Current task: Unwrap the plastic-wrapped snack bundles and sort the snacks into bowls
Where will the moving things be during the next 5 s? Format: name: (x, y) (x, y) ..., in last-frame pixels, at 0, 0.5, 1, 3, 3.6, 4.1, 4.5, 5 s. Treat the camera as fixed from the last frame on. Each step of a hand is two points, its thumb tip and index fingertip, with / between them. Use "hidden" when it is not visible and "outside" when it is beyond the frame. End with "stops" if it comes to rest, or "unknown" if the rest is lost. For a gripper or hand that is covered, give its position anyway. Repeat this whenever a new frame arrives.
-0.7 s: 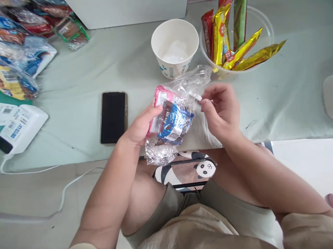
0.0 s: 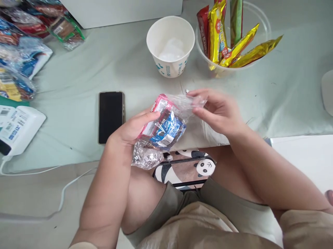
pink, blue and brown snack packet bundle: (164, 124) (164, 130) (166, 130) (186, 110) (201, 108) outside (239, 30) (239, 30)
clear plastic wrap: (174, 118) (180, 120) (182, 121) (176, 106) (145, 100) (139, 97) (140, 96) (148, 107)
left hand: (164, 111)/(171, 112) (164, 115)/(171, 121) (168, 113)/(176, 117) (157, 89)/(179, 102) (115, 88)/(126, 94) (112, 87)/(119, 100) (111, 89)/(118, 100) (123, 89)/(129, 105)
right hand: (196, 109)/(196, 101) (219, 92)/(210, 106) (217, 83)/(216, 96) unknown

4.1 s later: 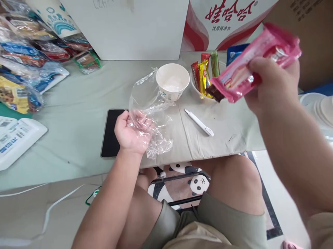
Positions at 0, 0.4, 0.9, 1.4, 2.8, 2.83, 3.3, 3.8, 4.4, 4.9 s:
pink, blue and brown snack packet bundle: (252, 64) (218, 77) stops
clear plastic wrap: (150, 116) (150, 116) (156, 125) (178, 131) (184, 128) (184, 128) (185, 139) (176, 158) (183, 123) (183, 152)
left hand: (129, 108)/(136, 119) (128, 109)/(135, 119) (137, 110)/(143, 123) (170, 128)/(164, 121) (157, 129)/(144, 107) (157, 131)/(149, 112) (150, 127)/(148, 128) (165, 131)/(161, 123) (177, 130)/(177, 127) (173, 136)/(173, 133)
right hand: (242, 64)/(254, 58) (219, 84)/(221, 62) (186, 121)/(185, 111) (204, 112)/(203, 118) (217, 125)/(231, 97) (216, 126)/(225, 101) (220, 127)/(227, 129) unknown

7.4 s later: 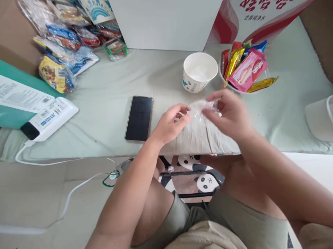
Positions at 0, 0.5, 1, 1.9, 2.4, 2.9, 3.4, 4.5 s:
clear plastic wrap: (203, 109) (199, 86) (196, 69) stops
yellow, brown and blue snack packet bundle: (56, 75) (56, 75) (56, 75) (81, 82) (181, 107) (190, 108) (191, 105) (195, 113)
clear plastic wrap: (59, 75) (59, 75) (59, 75) (82, 82) (181, 105) (190, 108) (191, 104) (194, 112)
white utility knife: (217, 112) (217, 112) (217, 112) (217, 112) (217, 112) (216, 113) (213, 108) (225, 110)
left hand: (191, 115)/(190, 114) (183, 105)/(183, 109) (160, 97)/(162, 104) (130, 93)/(131, 110) (171, 89)/(180, 96) (198, 107)/(182, 91) (195, 107)/(188, 92) (196, 99)/(189, 92)
right hand: (205, 109)/(205, 102) (189, 62)/(201, 66) (140, 47)/(153, 45) (83, 89)/(76, 71) (181, 122)/(172, 118) (222, 118)/(222, 119) (213, 113)/(210, 127) (201, 124)/(202, 113)

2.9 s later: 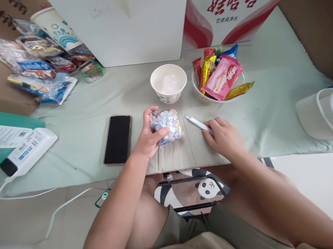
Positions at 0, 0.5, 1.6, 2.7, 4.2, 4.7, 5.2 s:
yellow, brown and blue snack packet bundle: (168, 127) (169, 122) (172, 131) (171, 129) (167, 132) (171, 133) (179, 132)
clear plastic wrap: (168, 127) (169, 121) (172, 130) (167, 118) (166, 128) (168, 130) (173, 137)
white utility knife: (200, 124) (186, 128) (204, 124) stops
left hand: (171, 128)/(156, 110) (170, 127)/(162, 111) (166, 121)/(165, 110) (169, 119)/(163, 114) (156, 123)/(156, 113) (159, 128)/(156, 134) (160, 134)/(160, 145)
right hand: (206, 129)/(208, 129) (187, 133)/(189, 146) (178, 144)/(178, 133) (180, 141)/(174, 141) (173, 155)/(165, 152) (181, 138)/(178, 140) (182, 130)/(185, 124)

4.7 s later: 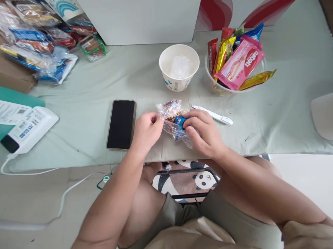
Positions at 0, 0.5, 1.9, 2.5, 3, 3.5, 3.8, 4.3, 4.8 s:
yellow, brown and blue snack packet bundle: (176, 122) (186, 120) (184, 129) (183, 132) (194, 120) (197, 119) (202, 114) (203, 113) (190, 127)
clear plastic wrap: (173, 118) (179, 125) (162, 122) (163, 127) (173, 130) (184, 134) (184, 116) (185, 128) (173, 148)
left hand: (164, 115)/(160, 121) (166, 120)/(166, 131) (149, 106)/(142, 100) (154, 105)/(152, 114) (176, 117)/(165, 120) (185, 151)/(178, 119) (192, 132)/(177, 114) (193, 153)/(189, 123) (160, 158)/(175, 139)
right hand: (187, 126)/(183, 129) (190, 118)/(192, 113) (191, 137)/(178, 122) (193, 137)/(179, 122) (184, 137)/(190, 108) (186, 128)/(191, 102) (190, 120)/(207, 97) (190, 116)/(196, 106) (181, 135)/(178, 124)

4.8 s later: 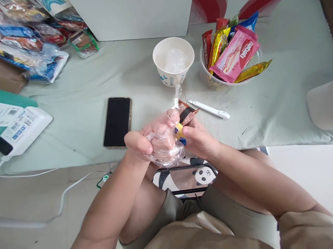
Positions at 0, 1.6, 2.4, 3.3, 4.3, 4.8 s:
yellow, brown and blue snack packet bundle: (185, 122) (200, 103) (232, 14) (236, 51) (236, 59) (233, 62)
clear plastic wrap: (166, 142) (138, 112) (133, 109) (133, 111) (139, 107) (141, 113)
left hand: (155, 153)/(168, 132) (96, 120)/(94, 107) (94, 123)/(92, 105) (100, 124)/(103, 107) (109, 120)/(112, 107) (108, 119)/(112, 106)
right hand: (176, 129)/(173, 119) (202, 109)/(207, 94) (238, 45)/outside (237, 64)/(248, 51) (252, 33)/(242, 38) (251, 46)/(247, 47)

